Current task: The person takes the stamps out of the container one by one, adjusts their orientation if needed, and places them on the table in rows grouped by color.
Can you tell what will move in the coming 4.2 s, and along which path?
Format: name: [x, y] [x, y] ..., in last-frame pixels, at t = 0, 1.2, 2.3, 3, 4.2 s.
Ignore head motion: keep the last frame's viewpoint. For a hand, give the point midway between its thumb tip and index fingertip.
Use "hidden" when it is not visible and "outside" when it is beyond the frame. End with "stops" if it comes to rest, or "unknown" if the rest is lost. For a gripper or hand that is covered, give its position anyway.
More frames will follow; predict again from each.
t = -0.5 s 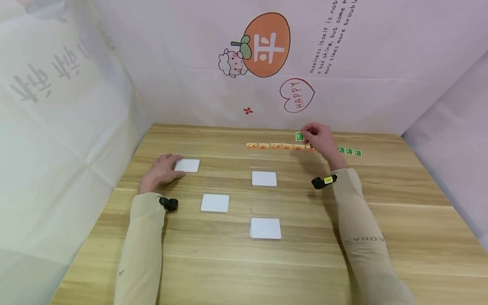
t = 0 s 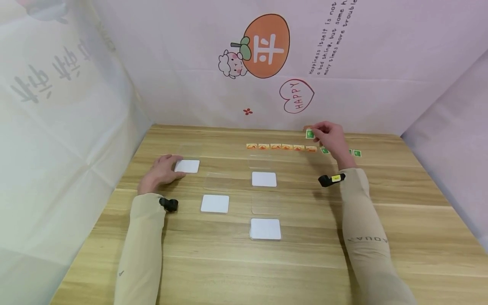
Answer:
green stamp: [310, 134] [335, 134] [355, 140] [365, 149] hidden
right hand: [317, 129] [343, 129] [362, 136] [373, 144] unknown

